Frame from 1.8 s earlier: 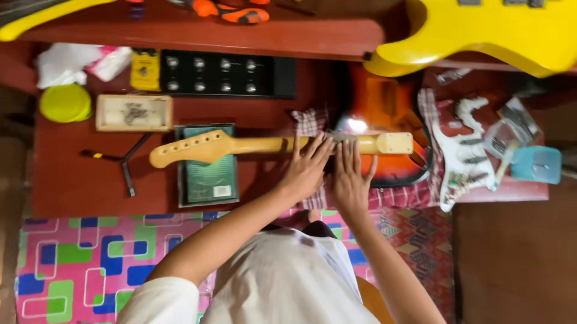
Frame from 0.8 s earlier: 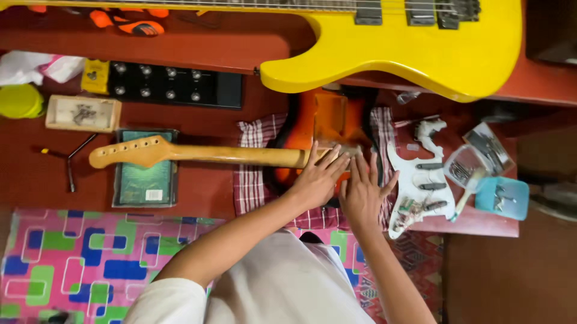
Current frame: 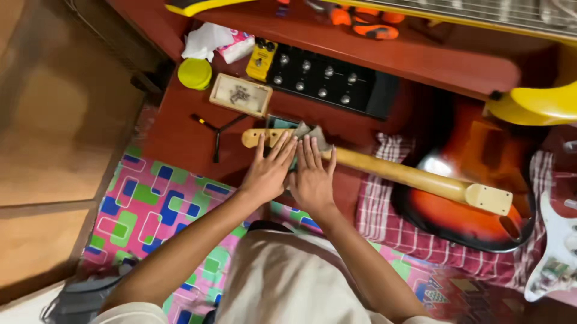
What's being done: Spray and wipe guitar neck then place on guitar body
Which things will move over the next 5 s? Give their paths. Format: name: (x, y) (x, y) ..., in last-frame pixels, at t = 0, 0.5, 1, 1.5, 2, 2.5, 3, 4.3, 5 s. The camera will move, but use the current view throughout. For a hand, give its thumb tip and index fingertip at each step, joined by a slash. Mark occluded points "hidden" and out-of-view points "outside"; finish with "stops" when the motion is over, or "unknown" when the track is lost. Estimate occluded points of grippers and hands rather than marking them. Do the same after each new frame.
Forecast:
wooden guitar neck: (371, 166) (356, 160) (358, 157) (358, 159) (359, 162) (369, 165) (363, 162) (348, 172) (360, 172)
small grey wiping cloth: (308, 135) (284, 134) (336, 148) (429, 170) (500, 190) (379, 165) (378, 165) (292, 177) (483, 203)
left hand: (278, 179)/(294, 145) (251, 173)/(271, 144) (313, 175)/(329, 152) (405, 207)/(427, 179) (473, 216)/(498, 198) (367, 177)/(368, 174) (264, 161)/(271, 163) (286, 153)/(296, 174) (458, 201)/(472, 202)
right hand: (292, 177)/(299, 143) (269, 175)/(278, 143) (321, 178)/(336, 151) (412, 210)/(430, 180) (486, 225)/(501, 198) (381, 194)/(375, 169) (378, 175)/(378, 158) (347, 195)/(356, 155) (468, 220)/(476, 217)

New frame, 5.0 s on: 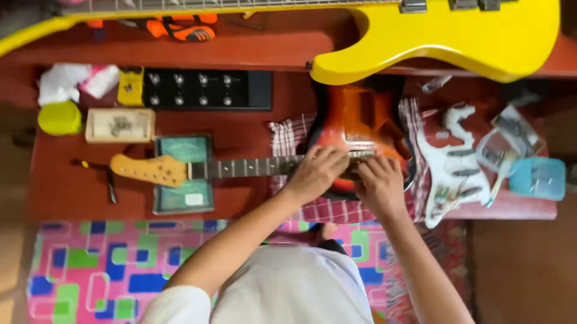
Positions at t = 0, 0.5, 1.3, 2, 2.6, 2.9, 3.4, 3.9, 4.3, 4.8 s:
small grey wiping cloth: (357, 160) (366, 155) (363, 155) (360, 168) (361, 171) (359, 174) (326, 179) (321, 183) (287, 188) (230, 214)
small clear spray bottle: (435, 85) (435, 85) (435, 85) (430, 87) (429, 171) (431, 177) (375, 160) (368, 153) (315, 160) (249, 166)
left hand: (337, 166)/(347, 162) (353, 170)/(364, 155) (349, 169)/(358, 156) (351, 183)/(356, 163) (350, 170)/(351, 168) (354, 171)/(353, 167) (329, 176)/(328, 175) (322, 182)/(322, 180) (291, 186)/(291, 183) (232, 210)/(231, 207)
right hand: (354, 179)/(356, 175) (388, 158)/(376, 151) (382, 159)/(374, 153) (428, 88)/(435, 85) (439, 170)/(424, 138) (446, 180)/(427, 148) (370, 173)/(371, 152) (355, 168)/(358, 150) (316, 174)/(316, 155) (252, 183)/(246, 162)

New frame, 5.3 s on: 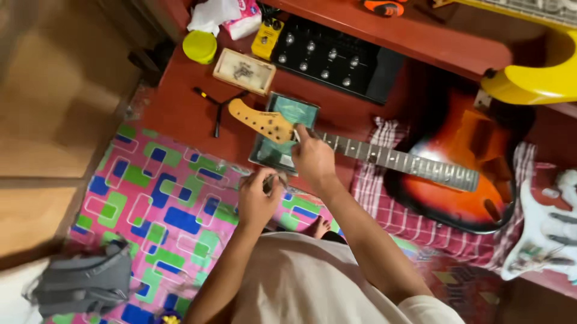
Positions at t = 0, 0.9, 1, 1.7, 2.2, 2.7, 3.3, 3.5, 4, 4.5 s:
small grey wiping cloth: (272, 183) (259, 156) (286, 157) (464, 207) (503, 209) (512, 236) (486, 224) (484, 219) (479, 187) (478, 208)
small clear spray bottle: (297, 136) (312, 140) (324, 143) (514, 183) (546, 164) (572, 147) stops
left hand: (277, 179)/(276, 176) (266, 153)/(268, 151) (290, 159)/(292, 156) (467, 202)/(468, 197) (494, 210)/(492, 207) (507, 237)/(495, 234) (489, 223)/(490, 202) (488, 228)/(485, 203) (484, 189)/(463, 170) (473, 198)/(468, 192)
right hand: (298, 148)/(297, 131) (311, 150)/(315, 136) (320, 156)/(325, 141) (504, 191)/(508, 180) (573, 140)/outside (540, 227)/(503, 212) (491, 234)/(488, 210) (487, 226)/(494, 205) (494, 185)/(501, 169) (483, 211)/(492, 180)

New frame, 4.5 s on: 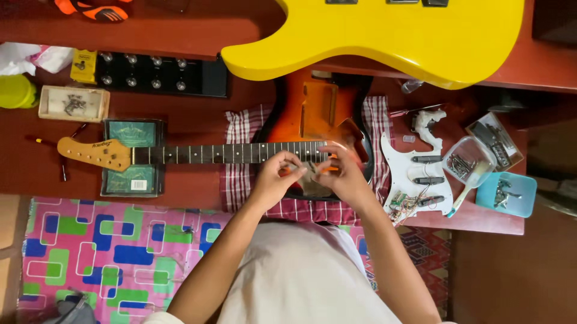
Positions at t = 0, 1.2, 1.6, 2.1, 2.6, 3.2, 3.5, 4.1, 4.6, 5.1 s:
small grey wiping cloth: (312, 178) (314, 154) (248, 146) (264, 149) (281, 160) (304, 154) (295, 155) stops
left hand: (304, 171)/(299, 165) (307, 181)/(316, 155) (246, 181)/(249, 155) (260, 150)/(242, 129) (272, 158)/(266, 156) (299, 166)/(301, 148) (292, 173)/(295, 149) (290, 170)/(295, 150) (289, 170)/(293, 151) (293, 175)/(293, 153)
right hand: (315, 180)/(321, 146) (317, 182)/(317, 151) (252, 182)/(253, 148) (276, 160)/(283, 135) (288, 155)/(290, 153) (308, 177)/(307, 153) (297, 174)/(301, 146) (299, 181)/(303, 148) (299, 177)/(302, 145) (301, 173)/(298, 146)

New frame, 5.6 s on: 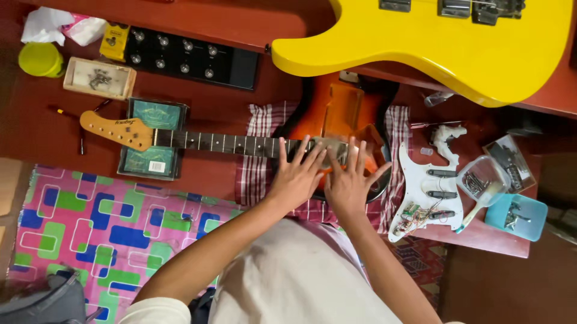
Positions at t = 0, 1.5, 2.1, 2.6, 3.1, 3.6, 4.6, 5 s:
wooden guitar neck: (211, 142) (201, 140) (203, 142) (191, 142) (197, 142) (194, 140) (184, 145) (181, 143)
small grey wiping cloth: (329, 151) (221, 133) (208, 142) (189, 140) (147, 128) (233, 142) (260, 149) (260, 153)
left hand: (324, 173)/(327, 151) (217, 136)/(214, 116) (202, 137)/(200, 121) (180, 152)/(182, 139) (146, 144)/(148, 138) (224, 162)/(230, 145) (264, 170)/(260, 152) (244, 168)/(258, 149)
right hand: (332, 173)/(330, 148) (228, 151)/(226, 135) (213, 148)/(215, 135) (201, 155)/(201, 136) (160, 154)/(157, 133) (242, 156)/(236, 140) (269, 162)/(261, 147) (271, 164)/(264, 148)

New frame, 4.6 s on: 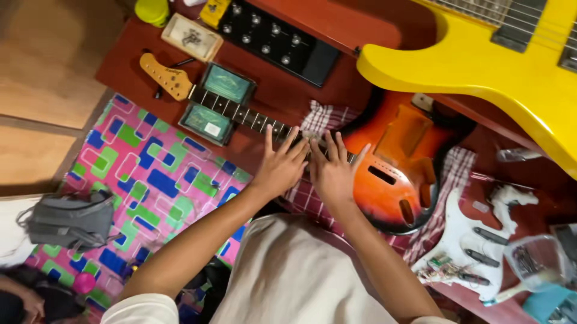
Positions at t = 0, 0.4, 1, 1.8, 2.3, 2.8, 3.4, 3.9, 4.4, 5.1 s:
wooden guitar neck: (245, 117) (242, 115) (268, 121) (274, 125) (243, 109) (229, 103) (237, 106) (225, 100) (230, 103) (246, 108)
small grey wiping cloth: (312, 144) (310, 148) (333, 151) (284, 128) (192, 85) (175, 70) (210, 84) (161, 57) (174, 73) (234, 101)
left hand: (308, 164)/(311, 147) (289, 156)/(309, 144) (323, 160)/(327, 157) (272, 133)/(276, 131) (174, 87)/(176, 88) (158, 71)/(163, 70) (200, 85)/(203, 83) (150, 67)/(154, 65) (160, 77)/(164, 76) (215, 101)/(218, 103)
right hand: (316, 159)/(313, 143) (316, 162)/(315, 145) (335, 168)/(332, 151) (288, 146)/(289, 127) (193, 101)/(193, 90) (173, 85)/(173, 76) (208, 96)/(209, 94) (161, 77)/(162, 75) (175, 95)/(176, 87) (238, 127)/(237, 120)

